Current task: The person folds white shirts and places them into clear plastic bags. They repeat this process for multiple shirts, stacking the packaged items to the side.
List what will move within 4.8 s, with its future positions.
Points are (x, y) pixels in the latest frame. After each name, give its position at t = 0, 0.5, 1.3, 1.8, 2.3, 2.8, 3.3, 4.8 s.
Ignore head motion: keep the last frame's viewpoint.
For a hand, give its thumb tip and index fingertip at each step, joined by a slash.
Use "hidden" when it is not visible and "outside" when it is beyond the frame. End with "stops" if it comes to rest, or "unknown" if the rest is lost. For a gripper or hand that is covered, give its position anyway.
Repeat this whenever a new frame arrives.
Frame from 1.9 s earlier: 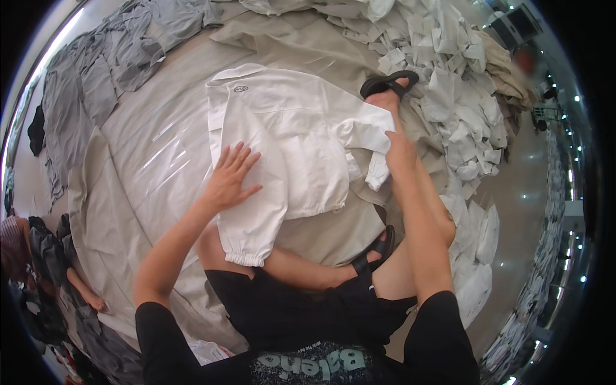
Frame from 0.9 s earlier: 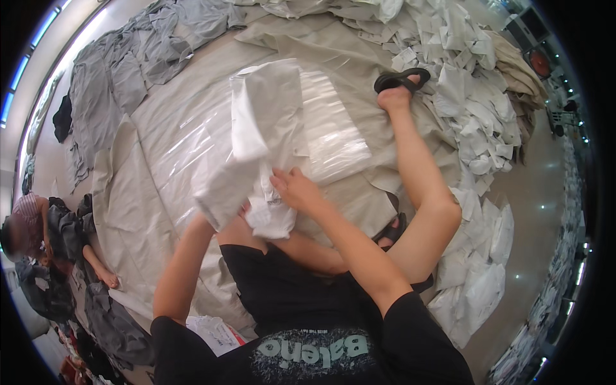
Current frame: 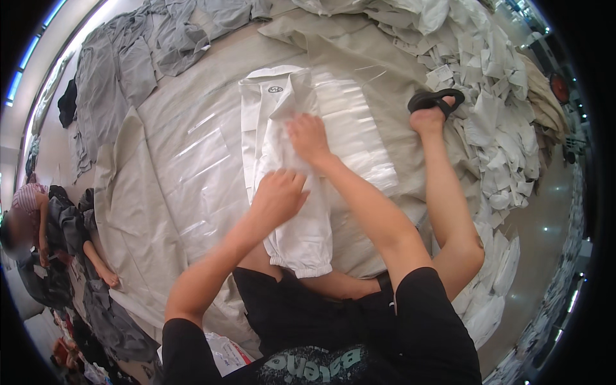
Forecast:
white zip-collar shirt: (287, 164) (291, 152) (305, 184) (298, 182) (300, 175) (313, 181) (311, 184) (340, 168)
left hand: (306, 198)/(297, 169) (306, 172)/(300, 145) (259, 168)/(256, 175) (276, 171)/(259, 178) (284, 167)/(273, 167) (280, 164)/(284, 164) (298, 180)/(285, 171) (285, 202)/(284, 194)
right hand: (291, 131)/(290, 115) (303, 89)/(301, 87) (337, 178)/(347, 156) (297, 169)/(309, 146) (292, 142)/(306, 128) (304, 172)/(311, 160) (332, 177)/(341, 166) (337, 176)/(342, 163)

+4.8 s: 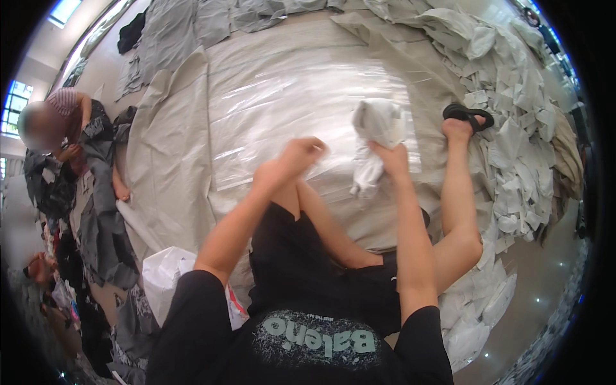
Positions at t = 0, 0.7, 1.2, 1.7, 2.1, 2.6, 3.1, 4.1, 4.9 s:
white zip-collar shirt: (375, 140) (384, 168) (338, 215) (326, 216) (347, 189) (344, 194) (356, 180) (368, 160) (379, 142)
clear plastic bag: (284, 130) (277, 115) (336, 169) (316, 150) (342, 143) (357, 148) (356, 141) (375, 148) (370, 133)
left hand: (320, 154)/(321, 149) (284, 141)/(274, 139) (320, 186)/(327, 171) (302, 165)/(308, 160) (305, 158)/(318, 146) (338, 159)/(346, 160) (322, 152)/(334, 147) (360, 188)/(368, 190) (338, 192)/(337, 184)
right hand: (371, 143)/(377, 137) (382, 206)/(385, 178) (355, 245)/(348, 208) (346, 244)/(336, 214) (345, 203)/(346, 186) (343, 204)/(350, 190) (355, 184)/(361, 180) (362, 172)/(371, 169) (374, 155)/(389, 162)

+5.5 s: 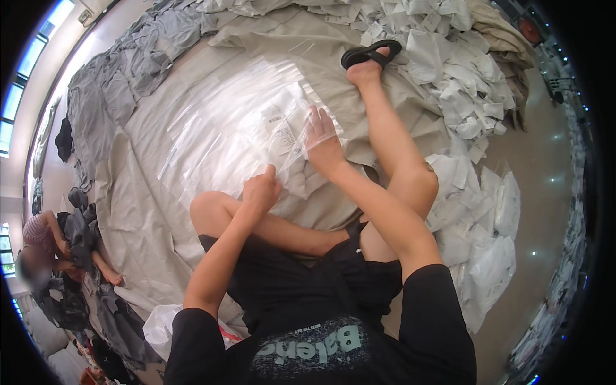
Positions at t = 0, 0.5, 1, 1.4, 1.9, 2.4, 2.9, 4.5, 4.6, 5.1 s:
white zip-collar shirt: (284, 142) (282, 144) (290, 153) (286, 147) (271, 138) (266, 145) (260, 143) (271, 119) (290, 148) (291, 147)
clear plastic bag: (269, 130) (271, 132) (282, 138) (281, 136) (271, 132) (265, 138) (261, 136) (274, 119) (286, 147) (287, 149)
left hand: (275, 178)/(270, 177) (278, 184)/(276, 180) (274, 186)/(271, 182) (274, 184)/(272, 179) (217, 138)/(214, 134) (189, 134)/(189, 134) (182, 130)/(181, 131) (228, 142)/(227, 135) (252, 196)/(250, 190) (268, 145)/(257, 150)
right hand: (304, 140)/(306, 116) (285, 144)/(303, 118) (333, 138)/(329, 133) (330, 143)/(326, 134) (317, 107)/(320, 106) (328, 97)/(333, 104) (320, 110)/(318, 108) (356, 92)/(351, 100) (336, 109)/(331, 108) (275, 149)/(282, 122)

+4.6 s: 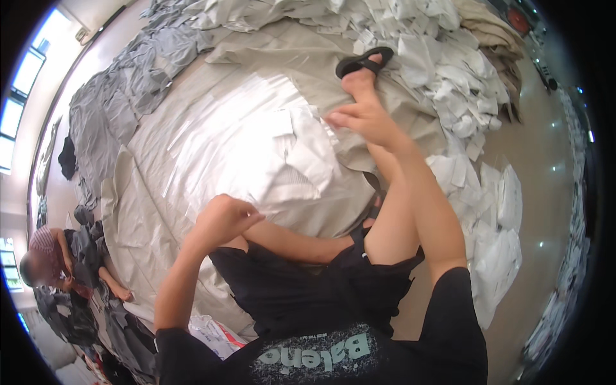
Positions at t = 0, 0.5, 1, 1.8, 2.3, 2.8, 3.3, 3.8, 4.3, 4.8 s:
white zip-collar shirt: (292, 159) (291, 160) (294, 142) (501, 208) stops
clear plastic bag: (289, 159) (289, 161) (267, 132) (499, 204) stops
white zip-collar shirt: hidden hidden (428, 60) (428, 60) (422, 57) (356, 1) (215, 38) (259, 190) (331, 231) (276, 227)
left hand: (257, 207)/(255, 201) (271, 157)/(261, 162) (212, 128)/(225, 127) (281, 178)/(274, 152) (293, 186)/(286, 152) (289, 159)/(272, 132) (170, 47)/(163, 45) (290, 318)/(287, 299) (237, 160)/(240, 134) (131, 164)/(145, 165)
right hand: (334, 120)/(330, 119) (278, 160)/(284, 134) (285, 125)/(295, 119) (477, 221)/(473, 214) (426, 67)/(425, 73) outside unknown

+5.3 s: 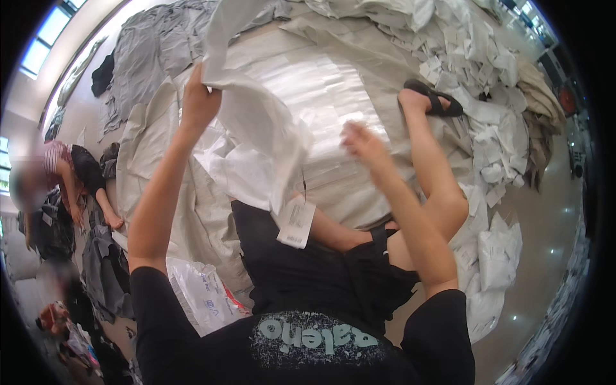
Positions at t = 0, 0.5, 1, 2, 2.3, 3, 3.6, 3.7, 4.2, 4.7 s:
white zip-collar shirt: (252, 140) (263, 128) (255, 120) (250, 74) (297, 36) (334, 88) (336, 110) (339, 88) (322, 123) (322, 123)
left hand: (223, 74)/(221, 51) (282, 105)/(310, 104) (251, 72)/(250, 65) (164, 1)/(167, 11) outside outside (315, 133)/(306, 139) (322, 111)/(319, 114) (318, 166)/(313, 159) (298, 162)/(289, 152)
right hand: (354, 133)/(349, 127) (272, 180)/(277, 195) (269, 159)/(268, 173) outside/(390, 5) outside outside (360, 141)/(370, 119) (367, 132)/(378, 110) (343, 158)/(337, 155) (321, 134)/(326, 116)

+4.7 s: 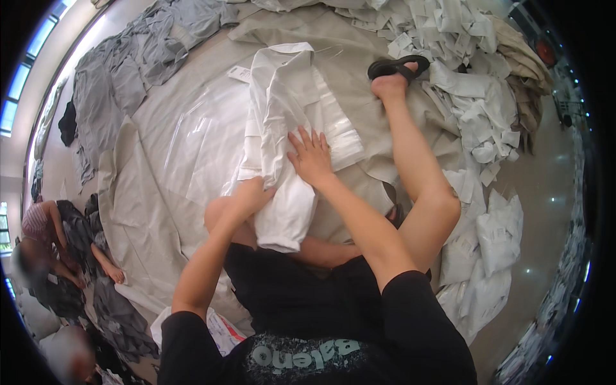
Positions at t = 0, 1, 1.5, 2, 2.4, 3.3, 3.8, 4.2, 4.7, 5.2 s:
white zip-collar shirt: (284, 144) (288, 119) (289, 165) (277, 159) (272, 162) (284, 159) (284, 141) (304, 152) (335, 180) (300, 226)
clear plastic bag: (207, 152) (207, 152) (207, 152) (207, 152) (207, 152) (207, 152) (207, 152) (199, 156) (248, 155) (255, 162)
left hand: (270, 185)/(259, 176) (297, 133)/(298, 116) (248, 151)/(252, 143) (254, 150)/(245, 147) (245, 151)/(223, 159) (266, 152)/(256, 146) (305, 167)/(286, 148) (242, 163)/(236, 160) (266, 172)/(262, 169) (265, 163)/(271, 162)
right hand: (288, 150)/(289, 129) (305, 70)/(302, 67) (341, 158)/(330, 158) (307, 124)/(316, 119) (285, 146)/(300, 125) (295, 150)/(310, 138) (287, 149)/(292, 136) (309, 146)/(315, 137) (339, 179)/(338, 162) (312, 231)/(302, 213)

